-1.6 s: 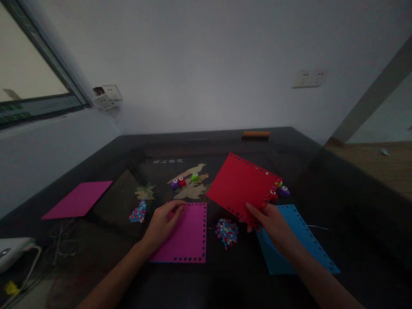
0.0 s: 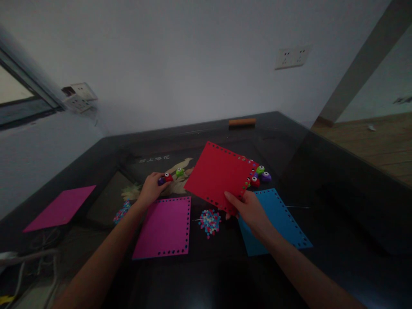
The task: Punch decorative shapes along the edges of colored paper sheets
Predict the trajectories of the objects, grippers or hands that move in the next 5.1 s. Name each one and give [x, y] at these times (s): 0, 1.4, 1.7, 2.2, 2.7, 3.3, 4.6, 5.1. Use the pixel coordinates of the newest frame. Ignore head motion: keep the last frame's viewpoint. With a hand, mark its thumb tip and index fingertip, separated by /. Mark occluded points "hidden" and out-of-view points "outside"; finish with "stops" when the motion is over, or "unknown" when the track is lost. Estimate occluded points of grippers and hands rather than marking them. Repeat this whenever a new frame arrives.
red paper sheet: [219, 176] [218, 177] [218, 175] [222, 173] [222, 172] [220, 174] [219, 185] [218, 186]
red craft punch: [168, 178] [169, 177] [169, 175] [185, 201] [191, 211] stops
left hand: [170, 181]/[168, 177] [172, 181]/[168, 177] [173, 178]/[170, 175] [193, 205]/[189, 194] [195, 212]/[196, 207] [195, 215]/[195, 208] [196, 212]/[197, 210] [196, 212]/[198, 210]
right hand: [223, 191]/[221, 196] [223, 192]/[220, 199] [224, 191]/[220, 199] [221, 196]/[222, 201] [220, 199]/[219, 195] [219, 203]/[217, 200] [214, 207]/[217, 194] [213, 208]/[216, 194]

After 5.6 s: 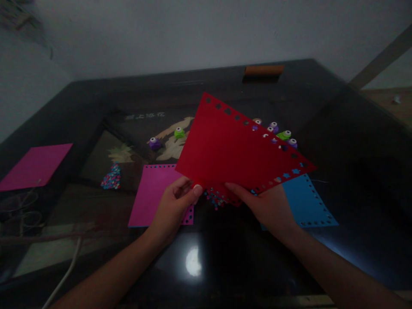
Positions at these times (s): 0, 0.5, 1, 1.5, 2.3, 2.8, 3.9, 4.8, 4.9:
red paper sheet: [234, 154] [233, 156] [232, 156] [232, 157] [231, 159] [230, 159] [231, 155] [225, 149] [227, 150]
right hand: [227, 181]/[227, 165] [227, 181]/[228, 164] [226, 184]/[228, 167] [226, 184]/[227, 167] [224, 185]/[225, 167] [225, 185]/[225, 171] [226, 182]/[227, 166] [188, 204]/[194, 182] [186, 199]/[192, 180]

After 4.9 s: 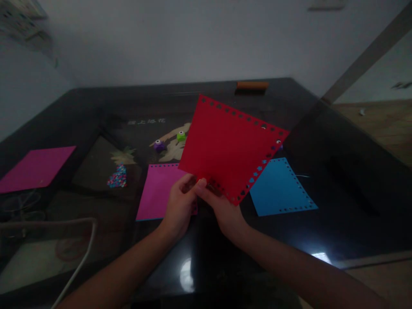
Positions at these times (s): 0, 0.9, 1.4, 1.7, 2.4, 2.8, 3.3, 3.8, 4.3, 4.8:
red paper sheet: [228, 146] [227, 146] [230, 147] [236, 154] [240, 154] [239, 154] [239, 155] [246, 151] [256, 147] [261, 147]
red craft punch: [202, 180] [204, 181] [204, 182] [209, 184] [210, 185] [210, 185] [210, 184] [212, 187] [214, 188] [215, 190]
left hand: [208, 179]/[208, 175] [211, 180]/[207, 187] [211, 180]/[212, 175] [213, 184]/[215, 178] [215, 184]/[215, 176] [215, 184]/[217, 177] [215, 184]/[216, 178] [216, 187]/[213, 182] [218, 196]/[216, 179] [213, 197]/[219, 179]
right hand: [195, 186]/[199, 172] [200, 180]/[208, 160] [238, 182]/[232, 170] [233, 178]/[231, 171] [233, 178]/[236, 166] [234, 178]/[238, 165] [233, 178]/[236, 166] [236, 177]/[239, 164] [242, 174]/[245, 163] [244, 174]/[246, 163]

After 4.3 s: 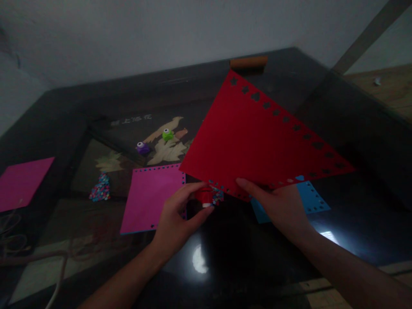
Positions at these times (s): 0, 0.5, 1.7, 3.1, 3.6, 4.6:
red paper sheet: [252, 144] [258, 144] [273, 134] [368, 123] [341, 138] [333, 146]
red craft punch: [205, 197] [207, 198] [195, 192] [191, 178] [229, 135] [243, 136]
left hand: [210, 206]/[208, 185] [206, 206]/[210, 185] [199, 201]/[198, 186] [195, 173]/[202, 166] [233, 142]/[233, 132] [233, 148]/[240, 133]
right hand: [237, 179]/[239, 164] [238, 179]/[241, 165] [249, 171]/[252, 155] [365, 140]/[366, 136] [363, 148]/[348, 142] [359, 150]/[356, 140]

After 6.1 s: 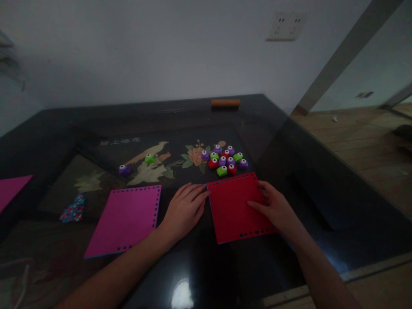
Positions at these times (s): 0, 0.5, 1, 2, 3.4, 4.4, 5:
left hand: [202, 201]/[212, 193] [204, 202]/[213, 194] [212, 212]/[215, 199] [214, 215]/[215, 199] [213, 212]/[215, 195] [113, 194]/[122, 186] [130, 211]/[128, 186]
right hand: [247, 201]/[250, 184] [247, 201]/[249, 184] [247, 200]/[249, 184] [253, 193]/[257, 179] [246, 197]/[251, 182] [220, 192]/[221, 180] [153, 206]/[154, 184]

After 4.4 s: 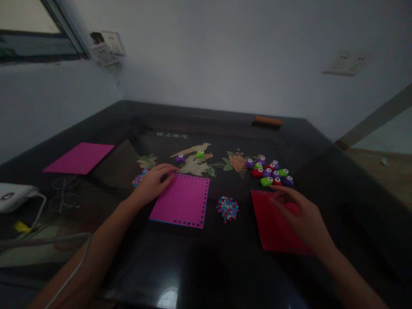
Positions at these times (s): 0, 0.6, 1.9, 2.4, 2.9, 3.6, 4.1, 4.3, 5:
pink paper sheet with punched edges: [183, 200] [183, 200] [181, 197] [189, 182] [195, 174] [193, 173] [161, 146] [138, 140] [144, 144]
left hand: [174, 176]/[179, 172] [180, 195]/[181, 173] [174, 184]/[176, 180] [177, 173]/[179, 172] [187, 198]/[186, 205] [190, 199]/[188, 204] [176, 170]/[177, 176] [165, 161]/[166, 162] [167, 163]/[168, 162]
right hand: [272, 199]/[270, 189] [200, 196]/[201, 177] [202, 191]/[207, 183] [207, 175]/[212, 180] [213, 167]/[217, 172] [217, 159]/[221, 171] [217, 162]/[218, 168] [203, 164]/[204, 167] [175, 161]/[184, 155]

